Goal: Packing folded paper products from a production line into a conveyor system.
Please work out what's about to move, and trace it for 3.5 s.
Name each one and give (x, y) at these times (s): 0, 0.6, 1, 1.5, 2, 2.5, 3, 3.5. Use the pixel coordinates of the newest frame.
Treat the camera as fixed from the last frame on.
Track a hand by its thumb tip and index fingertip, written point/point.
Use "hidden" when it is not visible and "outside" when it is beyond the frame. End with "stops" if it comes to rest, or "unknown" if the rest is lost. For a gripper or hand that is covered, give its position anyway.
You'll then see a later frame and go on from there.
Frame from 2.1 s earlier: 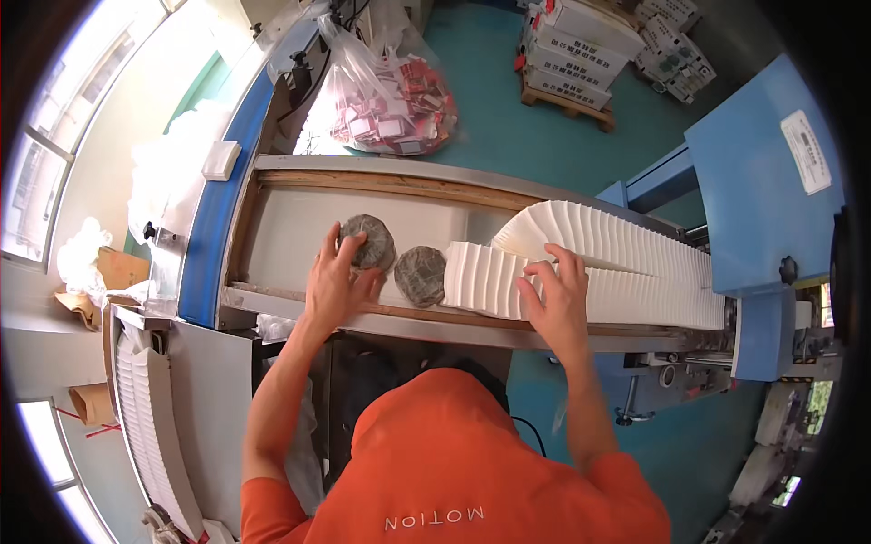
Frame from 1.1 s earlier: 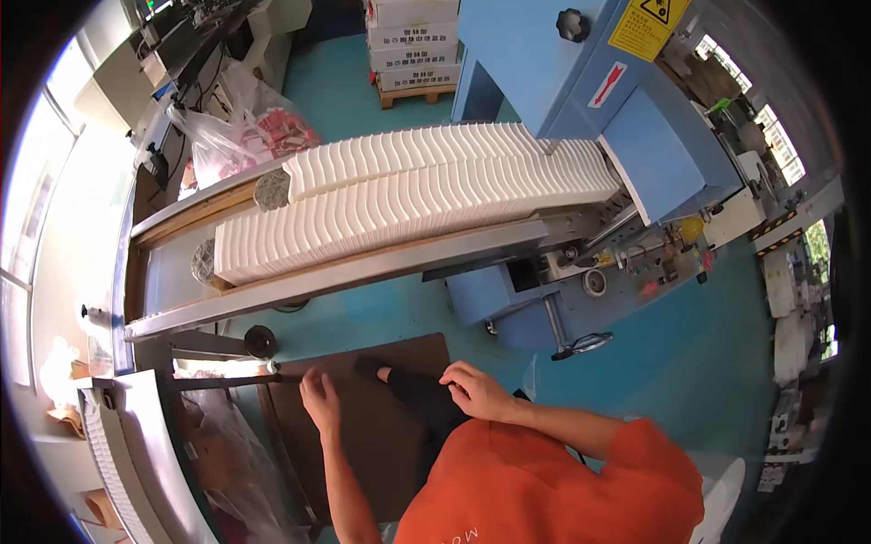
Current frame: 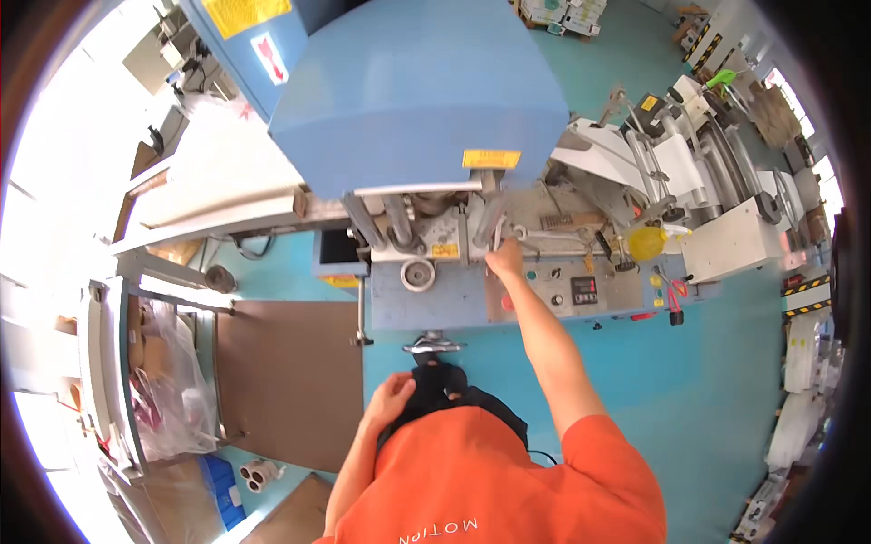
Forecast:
metal wrench: (498, 234) (526, 248) (591, 201) (538, 188) (543, 189) (529, 190) (546, 238) (483, 291)
left hand: (412, 382)/(409, 374) (445, 303)/(439, 296) (483, 233)/(469, 222) (500, 210)/(477, 203) (500, 206)/(478, 201) (502, 196)/(483, 204) (466, 254)/(459, 259) (509, 379)/(497, 366)
right hand: (491, 250)/(507, 239) (526, 260)/(519, 258) (607, 215)/(595, 194) (579, 192)/(573, 173) (568, 197)/(563, 184) (564, 200)/(566, 193) (576, 235)/(570, 245) (488, 282)/(484, 296)

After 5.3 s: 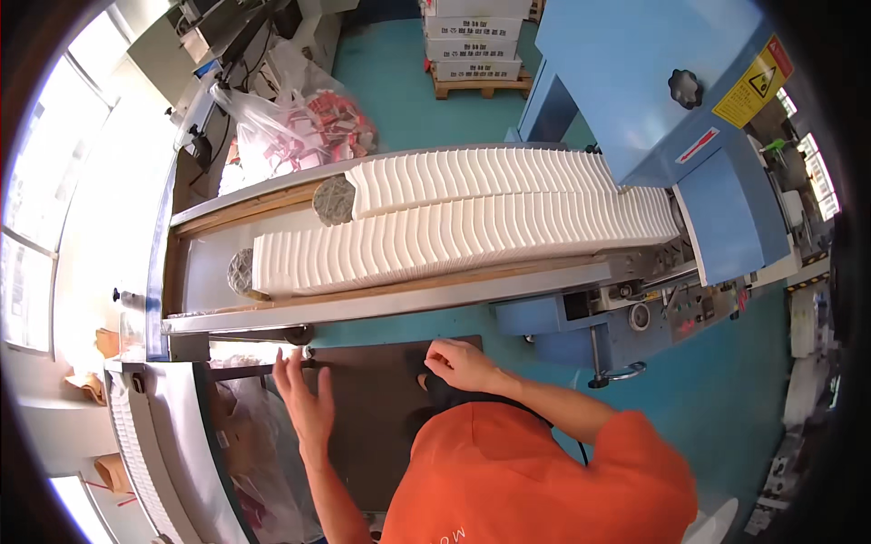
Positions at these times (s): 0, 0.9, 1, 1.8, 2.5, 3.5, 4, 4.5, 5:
long row of folded white napkins: (435, 242) (373, 257) (370, 260) (285, 271) (223, 518) (193, 487) (180, 487) (179, 461) (180, 460)
left hand: (324, 373)/(301, 349) (257, 271)/(258, 255) (253, 273)/(252, 253) (218, 289)/(208, 267) (263, 541)/outside (180, 430)/(216, 430) (193, 540)/outside (202, 528)/outside (196, 513)/(203, 541)
right hand: (430, 363)/(436, 360) (536, 234)/(550, 230) (538, 235)/(551, 234) (382, 259)/(412, 233) (182, 475)/(175, 463) (193, 412)/(205, 391) (169, 418)/(177, 410) (166, 374)/(175, 378) (159, 395)/(167, 390)

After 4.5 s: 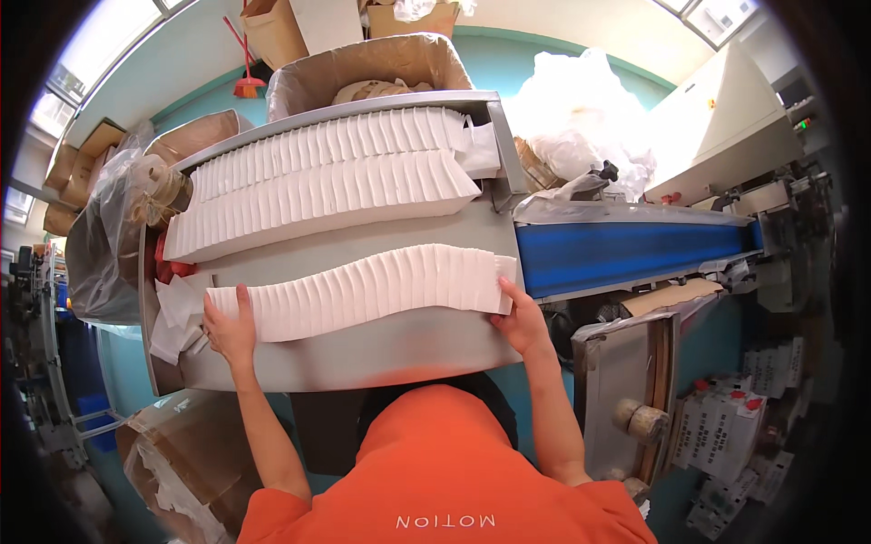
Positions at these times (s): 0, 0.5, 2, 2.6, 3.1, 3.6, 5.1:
long row of folded white napkins: (365, 290) (369, 299) (390, 293) (356, 294) (356, 292) (368, 283) (359, 291)
loose folded white napkin: hidden hidden (536, 243) (584, 235) (634, 231) (675, 225) (530, 217)
left hand: (240, 288)/(203, 294) (266, 286)/(217, 284) (267, 288)/(217, 289) (513, 254)/(509, 235) (500, 247)/(489, 242) (497, 252)/(491, 246) (498, 253)/(506, 233)
right hand: (506, 278)/(493, 278) (479, 272)/(478, 267) (526, 263)/(505, 268) (520, 251)/(513, 254) (629, 246)/(631, 253) (661, 234)/(668, 232) (513, 277)/(501, 259)

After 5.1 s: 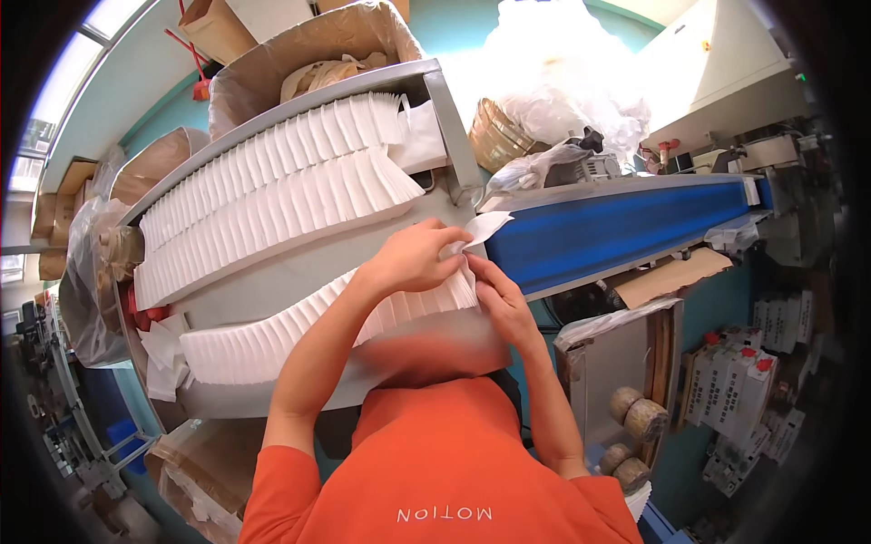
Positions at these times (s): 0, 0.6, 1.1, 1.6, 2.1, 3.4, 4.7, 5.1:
long row of folded white napkins: (310, 324) (309, 323) (303, 327) (311, 325) (312, 321) (346, 333) (362, 318) (356, 318)
loose folded white napkin: (482, 228) (507, 259) (456, 258) hidden hidden hidden hidden hidden
small stack of folded white napkins: hidden hidden hidden hidden hidden hidden (510, 279) (735, 266)
left hand: (458, 261)/(468, 232) (458, 260)/(456, 223) (464, 263)/(468, 228) (351, 278)/(332, 251) (183, 344)/(196, 350) (221, 342)/(189, 342) (248, 333)/(213, 323) (252, 331)/(216, 322)
right hand: (482, 283)/(466, 261) (552, 262)/(547, 244) (476, 251)/(476, 246) (462, 264)/(462, 245) (460, 254)/(463, 239) (481, 282)/(472, 280) (505, 271)/(498, 268) (508, 283)/(499, 279)

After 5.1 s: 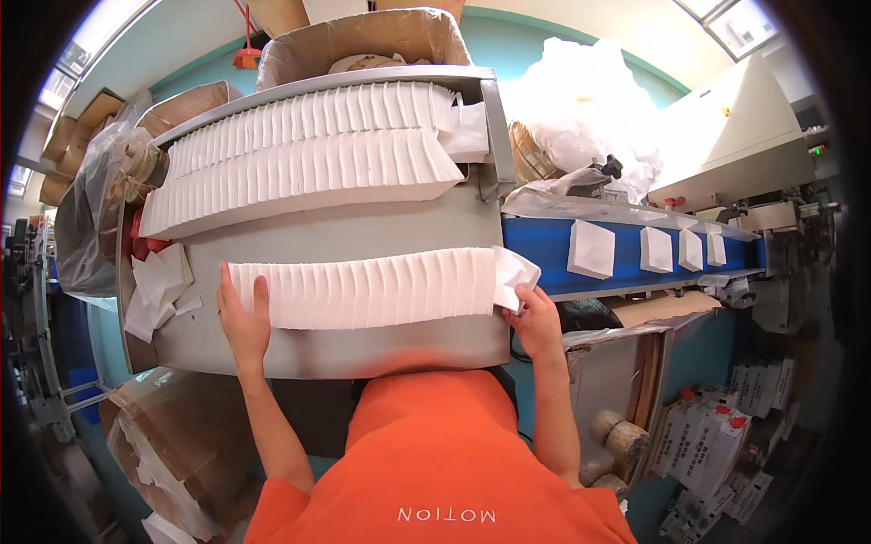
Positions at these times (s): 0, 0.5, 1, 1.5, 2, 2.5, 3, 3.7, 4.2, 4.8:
long row of folded white napkins: (365, 291) (368, 289) (372, 286) (372, 287) (374, 286) (387, 287) (389, 284) (391, 283) (398, 284) (404, 285)
small stack of folded white napkins: (514, 277) (578, 248) (578, 248) (578, 248) (578, 248) hidden hidden hidden hidden hidden
small stack of folded white napkins: hidden (516, 276) (712, 246) (712, 246) (712, 246) (712, 246) hidden hidden hidden hidden
small stack of folded white napkins: hidden hidden (525, 262) (697, 242) (697, 242) (697, 242) (697, 242) hidden hidden hidden
small stack of folded white napkins: hidden hidden hidden (530, 265) (667, 238) (667, 238) (667, 238) hidden hidden hidden
small stack of folded white napkins: hidden hidden hidden hidden (510, 274) (583, 249) (583, 249) (583, 249) hidden hidden
small stack of folded white napkins: hidden hidden hidden hidden hidden (495, 293) (563, 244) (563, 244) hidden hidden
right hand: (519, 281)/(509, 279) (515, 283)/(505, 280) (514, 276)/(504, 275) (508, 280)/(499, 275) (504, 282)/(495, 281) (491, 289)/(479, 287) (478, 272)/(474, 272) (483, 266)/(480, 267) (493, 265)/(490, 267) (510, 265)/(495, 268)

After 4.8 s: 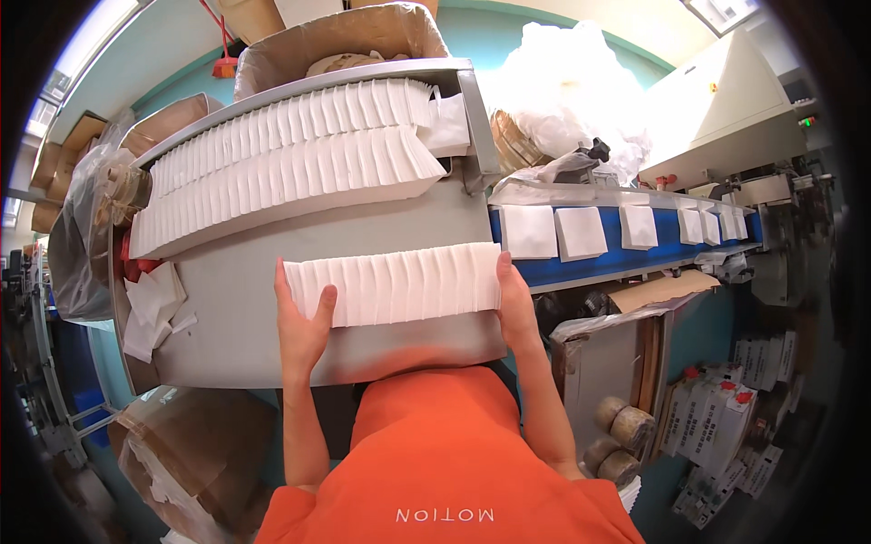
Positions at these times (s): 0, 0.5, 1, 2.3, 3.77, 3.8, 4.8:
long row of folded white napkins: (395, 286) (396, 284) (397, 281) (401, 282) (393, 277) (394, 278) (430, 281)
left hand: (331, 286)/(287, 261) (340, 289)/(289, 260) (364, 292)/(297, 254) (392, 299)/(334, 251) (417, 294)/(375, 242) (417, 297)/(375, 244) (440, 306)/(389, 253)
right hand: (502, 257)/(487, 261) (492, 278)/(481, 279) (470, 262)/(471, 264) (472, 275)/(460, 275) (536, 276)/(485, 301) (556, 295)/(497, 324) (474, 273)/(477, 268)

